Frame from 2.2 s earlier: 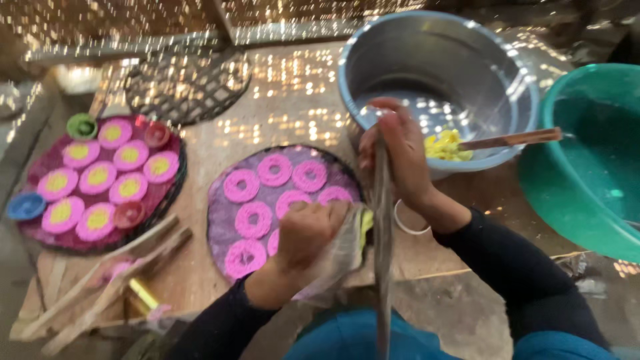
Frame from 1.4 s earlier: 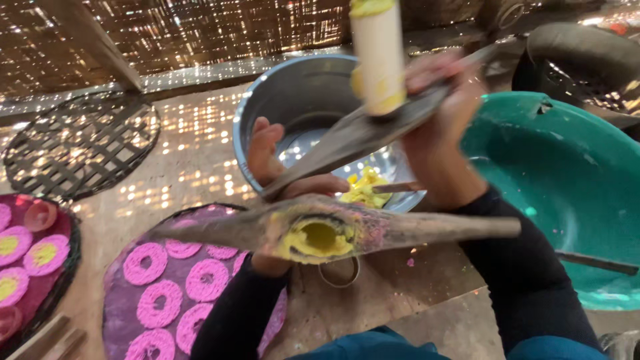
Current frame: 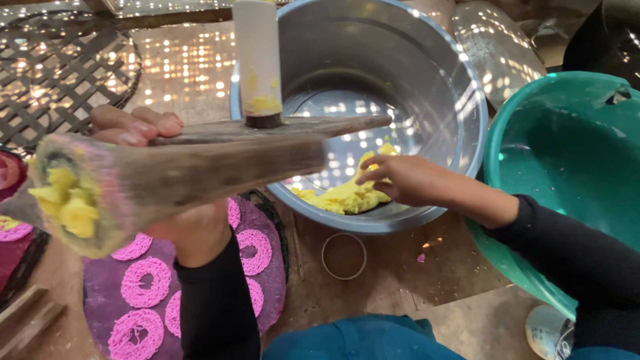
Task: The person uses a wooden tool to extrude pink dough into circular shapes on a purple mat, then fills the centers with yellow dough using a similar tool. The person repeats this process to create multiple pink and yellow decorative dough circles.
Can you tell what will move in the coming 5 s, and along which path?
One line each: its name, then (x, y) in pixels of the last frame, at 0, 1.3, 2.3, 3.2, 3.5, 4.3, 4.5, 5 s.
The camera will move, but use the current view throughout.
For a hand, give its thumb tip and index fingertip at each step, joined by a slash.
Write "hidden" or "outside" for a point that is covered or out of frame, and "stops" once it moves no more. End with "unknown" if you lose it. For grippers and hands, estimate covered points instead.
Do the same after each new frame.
wooden dough press with red barrel: (115, 188) (317, 176) (321, 175) (343, 147) (365, 159) (381, 156) (362, 129) (333, 122)
wooden handle with white plunger: (263, 120) (330, 106) (341, 109) (325, 81) (353, 83) (359, 83) (338, 69) (336, 70)
wooden spatula for yellow dough: hidden (535, 165) (501, 202) (511, 191) (498, 157) (514, 191) (505, 199) (383, 156)
left hand: (155, 185)/(126, 151) (337, 170)/(322, 132) (325, 150)/(306, 127) (368, 150)/(337, 119) (388, 123)/(362, 120) (410, 130)/(370, 121) (391, 121)/(358, 107) (383, 115)/(356, 97)
right hand: (371, 188)/(355, 180) (452, 164)/(461, 172) (410, 199)/(410, 203) (540, 192)/(518, 174) (530, 168)/(519, 144) (527, 197)/(493, 158) (540, 221)/(513, 173) (418, 223)/(418, 180)

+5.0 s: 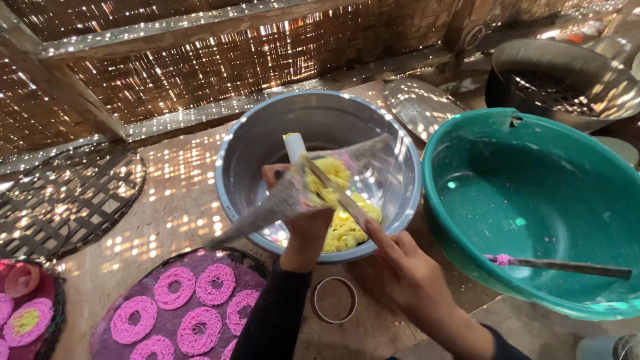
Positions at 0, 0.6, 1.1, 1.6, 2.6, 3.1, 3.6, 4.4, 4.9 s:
wooden dough press with red barrel: (300, 189) (315, 196) (225, 176) (101, 331) outside outside outside outside outside
wooden handle with white plunger: (296, 152) (296, 152) (231, 134) (252, 348) outside outside outside outside outside
wooden spatula for yellow dough: (355, 210) (385, 215) (401, 202) (407, 211) stops
left hand: (338, 179)/(314, 169) (345, 187)/(318, 175) (250, 177)/(231, 170) (137, 331)/(144, 310) outside outside outside outside outside
right hand: (385, 261)/(373, 224) (407, 240)/(402, 213) (421, 219)/(410, 202) (290, 316)/(230, 352) outside outside outside (239, 355)/(272, 358) outside/(257, 347)

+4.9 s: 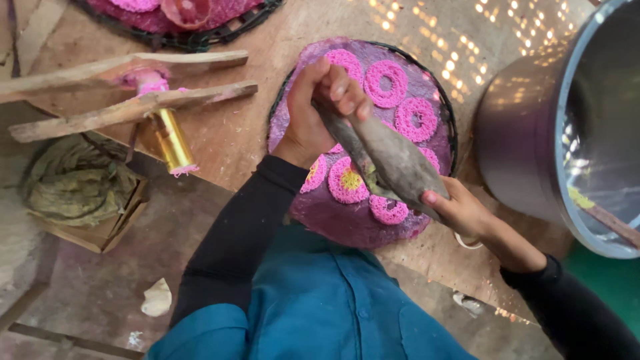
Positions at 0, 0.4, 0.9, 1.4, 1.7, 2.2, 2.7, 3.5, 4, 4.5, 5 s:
wooden dough press with red barrel: (364, 165) (423, 197) (423, 173) (399, 137) (406, 120) (448, 153) (424, 128) (341, 86) (344, 62) (348, 32) (496, 252)
wooden handle with white plunger: (398, 162) (451, 192) (454, 171) (424, 126) (434, 116) (473, 153) (454, 120) (364, 71) (357, 42) (389, 24) (510, 236)
left hand: (322, 56)/(331, 93) (403, 84)/(404, 114) (410, 62)/(410, 102) (368, 24)/(372, 58) (384, 2)/(385, 45) (447, 51)/(440, 82) outside/(396, 43) outside/(275, 15) outside (397, 3)/(399, 12) (530, 200)/(525, 181)
right hand: (429, 194)/(416, 188) (474, 207)/(450, 235) (477, 202)/(457, 212) (450, 147)/(451, 177) (461, 143)/(454, 162) (489, 180)/(477, 209) (475, 151)/(459, 169) (401, 92)/(410, 112) (395, 52)/(410, 94) (439, 62)/(434, 81) outside/(611, 107)

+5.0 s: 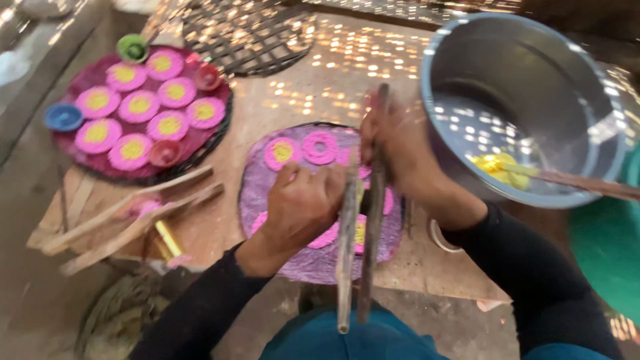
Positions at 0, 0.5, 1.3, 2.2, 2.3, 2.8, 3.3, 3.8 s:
wooden dough press with red barrel: (348, 230) (411, 226) (607, 117) (595, 105) (607, 95) (587, 109) (560, 108) (571, 110)
wooden handle with white plunger: (374, 215) outside (622, 53) (586, 57) (600, 48) (580, 63) (566, 63) (574, 60)
wooden spatula for yellow dough: (575, 182) (575, 182) (543, 155) (576, 154) (580, 154) (602, 154) (625, 136) outside
left hand: (351, 183)/(340, 172) (436, 244)/(434, 219) (616, 90)/(610, 77) (597, 100)/(590, 72) (618, 93)/(605, 61) (584, 114)/(585, 70) (569, 99)/(555, 69) (589, 109)/(569, 79)
right hand: (392, 96)/(383, 102) outside (560, 159)/(557, 161) (513, 156)/(499, 155) (517, 147)/(507, 151) (526, 167)/(516, 166) (538, 146)/(530, 147) outside

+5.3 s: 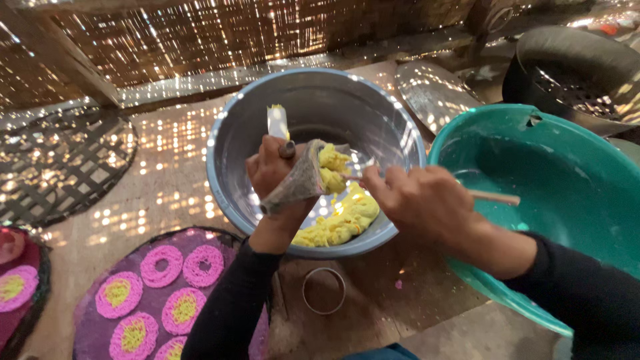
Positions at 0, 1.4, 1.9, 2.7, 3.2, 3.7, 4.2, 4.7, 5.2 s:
wooden dough press with red barrel: (312, 175) (58, 325) outside outside (77, 300) (29, 293) (69, 280) (95, 273) (128, 269)
wooden handle with white plunger: (280, 133) (182, 214) outside outside (142, 262) (102, 257) (123, 253) (141, 250) (176, 253)
wooden spatula for yellow dough: (440, 190) (431, 189) (387, 206) stops
left hand: (327, 161)/(313, 154) (97, 254)/(80, 246) outside outside (93, 344)/(113, 253) outside (11, 229)/(33, 228) (34, 210)/(59, 208) (79, 208)/(99, 212)
right hand: (375, 179)/(380, 167) (386, 208)/(389, 207) outside outside (179, 299)/(191, 289) (197, 247)/(206, 261) (204, 242)/(229, 264) (232, 243)/(245, 268) (249, 252)/(270, 271)

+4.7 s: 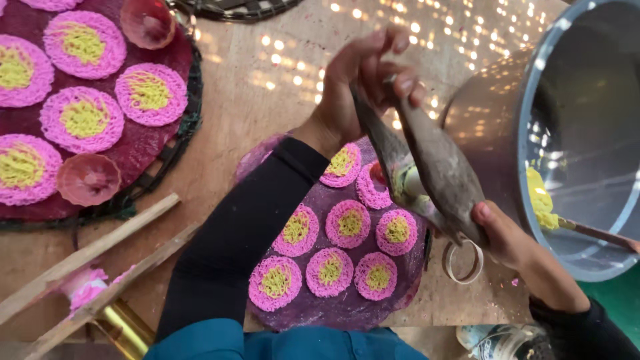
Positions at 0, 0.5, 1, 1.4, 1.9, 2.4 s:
wooden dough press with red barrel: (400, 175) (401, 178) (439, 124) (428, 81) (437, 108) (437, 108)
wooden handle with white plunger: (442, 172) (434, 181) (464, 120) (401, 65) (395, 89) (395, 89)
left hand: (372, 35)/(390, 52) (380, 58)/(390, 77) (573, 276)/(581, 230) outside (314, 312)/(317, 322) (303, 319)/(307, 321)
right hand: (484, 203)/(445, 220) (462, 208)/(445, 227) (457, 180)/(466, 125) (399, 100)/(443, 89) (389, 135)/(388, 131) (398, 141)/(390, 141)

